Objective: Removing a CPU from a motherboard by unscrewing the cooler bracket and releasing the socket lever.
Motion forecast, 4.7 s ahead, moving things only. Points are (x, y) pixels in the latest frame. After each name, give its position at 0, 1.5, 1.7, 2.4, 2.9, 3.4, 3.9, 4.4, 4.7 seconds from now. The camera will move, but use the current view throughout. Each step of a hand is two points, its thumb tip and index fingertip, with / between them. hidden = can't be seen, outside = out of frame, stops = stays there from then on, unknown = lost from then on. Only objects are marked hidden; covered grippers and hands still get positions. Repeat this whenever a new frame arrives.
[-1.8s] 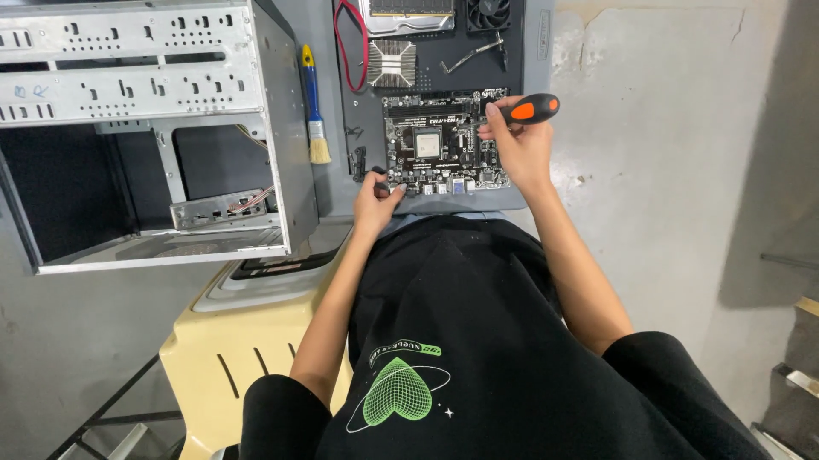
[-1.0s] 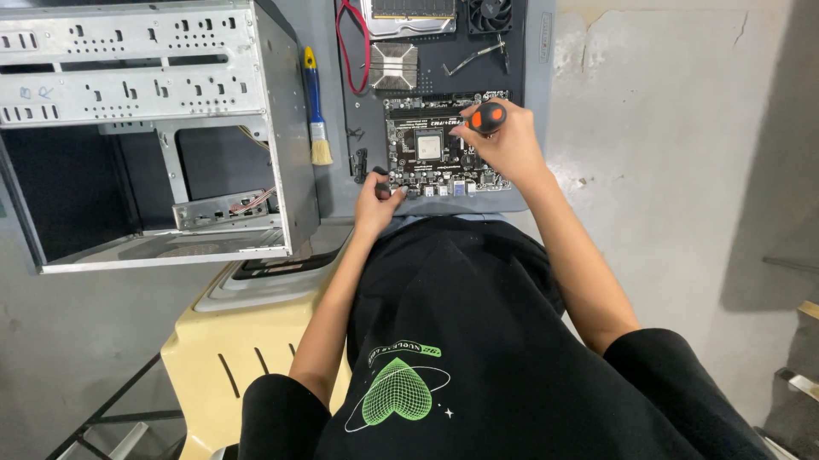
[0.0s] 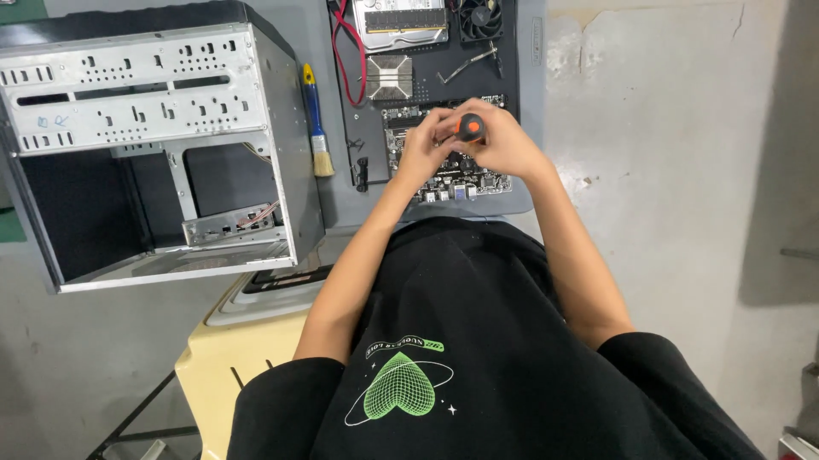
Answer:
left hand: (459, 138)/(460, 113) (469, 135)/(464, 130) (465, 131)/(467, 123) (467, 140)/(466, 132) (465, 140)/(463, 134) (471, 134)/(471, 132) (465, 141)/(467, 137) stops
right hand: (446, 147)/(442, 126) (462, 126)/(465, 107) (475, 119)/(470, 111) (464, 134)/(462, 118) (467, 137)/(463, 117) (467, 129)/(472, 99) (453, 163)/(447, 113) (484, 132)/(460, 121) (460, 141)/(457, 127)

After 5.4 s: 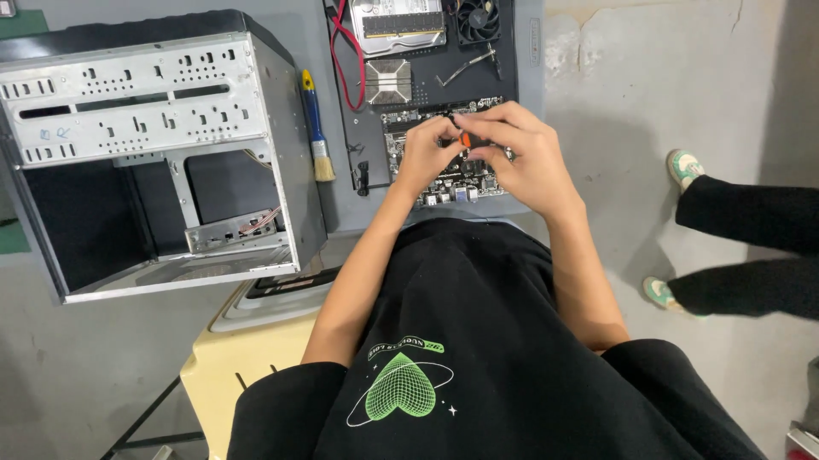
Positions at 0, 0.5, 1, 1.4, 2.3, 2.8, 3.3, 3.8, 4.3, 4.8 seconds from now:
right hand: (465, 148)/(457, 126) (467, 147)/(454, 145) (486, 140)/(464, 136) (476, 150)/(454, 146) (476, 152)/(470, 133) (483, 148)/(474, 147) (488, 109)/(482, 159) (493, 112)/(465, 152) (452, 155)/(475, 122) (463, 153)/(462, 124)

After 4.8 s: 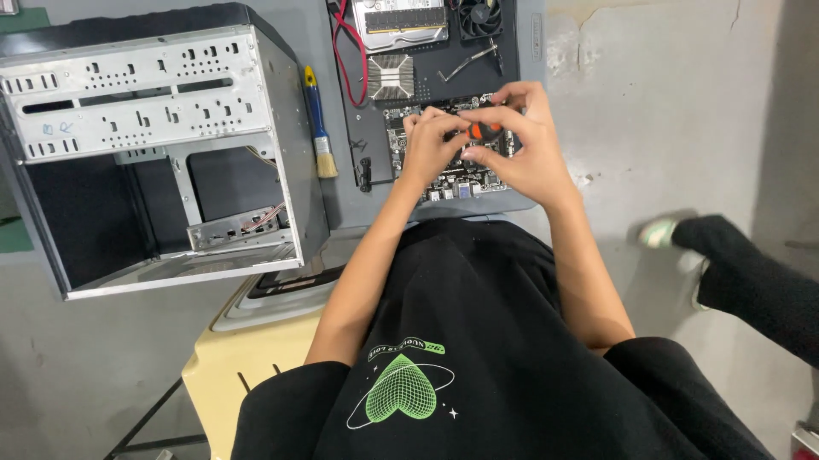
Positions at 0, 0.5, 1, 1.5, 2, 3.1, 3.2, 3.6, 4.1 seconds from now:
black and orange screwdriver: (481, 130) (506, 127) (492, 119) (489, 120) (505, 121) (513, 118) stops
left hand: (472, 135)/(475, 133) (487, 139)/(489, 135) (479, 137)/(470, 129) (432, 133)/(449, 121) (458, 140)/(458, 132) (457, 140)/(454, 128) stops
right hand: (467, 145)/(466, 115) (481, 139)/(507, 81) (467, 133)/(491, 107) (475, 130)/(493, 102) (492, 128)/(511, 102) (498, 124)/(517, 101) stops

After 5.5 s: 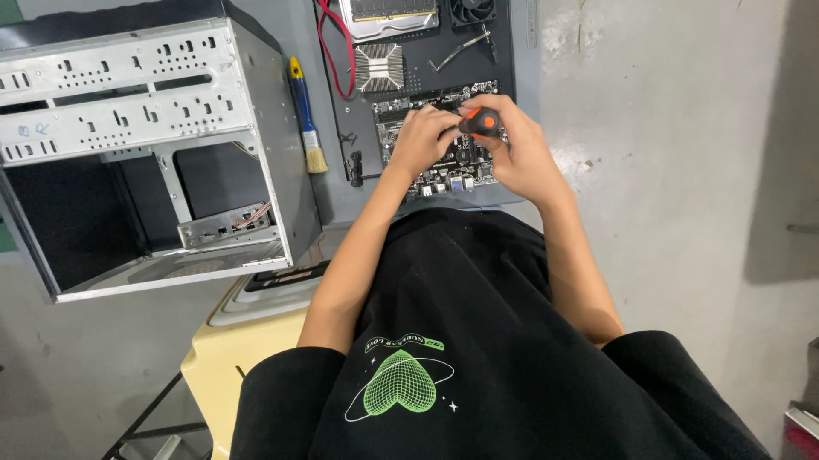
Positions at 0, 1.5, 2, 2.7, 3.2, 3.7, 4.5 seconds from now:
black and orange screwdriver: (477, 121) (469, 122) (496, 118) (516, 120) (524, 122) (533, 119) (537, 119)
left hand: (456, 132)/(462, 127) (458, 130)/(454, 133) (452, 138)/(447, 120) (452, 131)/(447, 118) (447, 132)/(446, 119) (452, 132)/(446, 124) (449, 128)/(451, 125)
right hand: (474, 134)/(464, 104) (472, 139)/(466, 83) (466, 115)/(478, 114) (485, 110)/(499, 112) (497, 109)/(510, 111) (507, 104)/(520, 108) (513, 104)/(526, 108)

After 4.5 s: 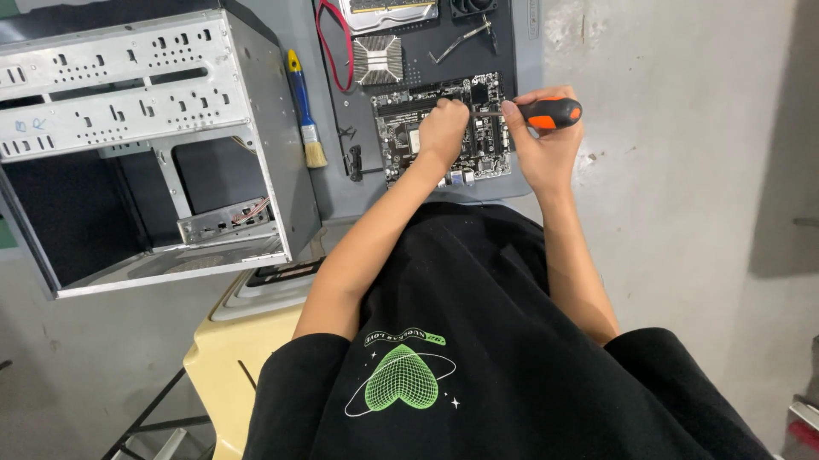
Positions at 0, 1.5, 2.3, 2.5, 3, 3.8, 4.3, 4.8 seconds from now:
black and orange screwdriver: (535, 114) (549, 114) (555, 112) (556, 111) (538, 113) (535, 116) (521, 141) (512, 146)
small dark screw: hidden hidden (452, 114) (440, 112) (346, 132) hidden hidden hidden
left hand: (448, 122)/(450, 119) (450, 123)/(452, 113) (452, 115)/(451, 120) (433, 111)/(429, 113) (337, 138)/(339, 130) (369, 153)/(369, 138) (380, 149)/(380, 132) (422, 143)/(439, 132)
right hand: (510, 98)/(524, 103) (523, 101)/(539, 101) (529, 98)/(544, 100) (532, 98)/(547, 100) (514, 99)/(528, 103) (507, 103)/(521, 108) (496, 131)/(511, 132) (487, 138)/(501, 138)

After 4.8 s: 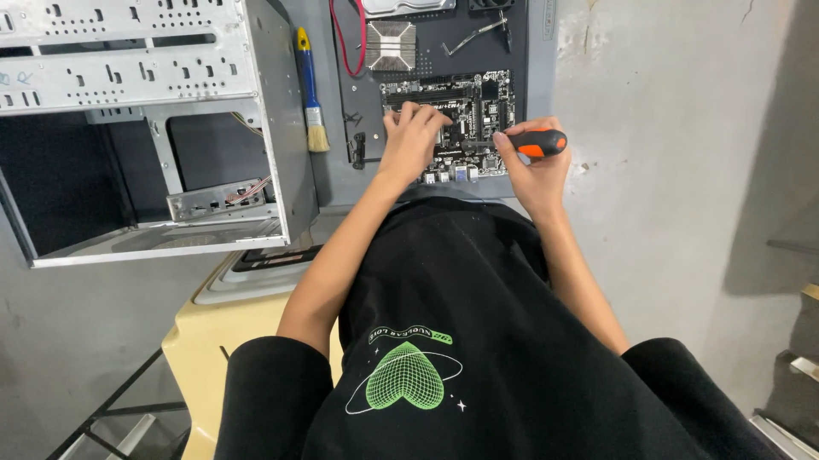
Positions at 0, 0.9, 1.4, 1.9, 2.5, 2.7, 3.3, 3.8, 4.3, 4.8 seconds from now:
black and orange screwdriver: (523, 143) (513, 146) (512, 143) (506, 144) (494, 147) (475, 161) (496, 141) (480, 139) (488, 163) (477, 145)
left hand: (428, 135)/(446, 125) (450, 144)/(464, 144) (461, 143)/(460, 145) (451, 142)/(460, 147) (448, 142)/(460, 144) (454, 144)/(458, 153) (468, 147)/(463, 150) (463, 150)/(459, 146) stops
right hand: (499, 133)/(513, 134) (487, 135)/(499, 135) (486, 134)/(498, 135) (471, 141)/(508, 145) (465, 149)/(498, 149) (465, 166)/(461, 157) (463, 148)/(481, 122) (465, 146)/(492, 122) (470, 169)/(474, 153) (484, 165)/(476, 163)

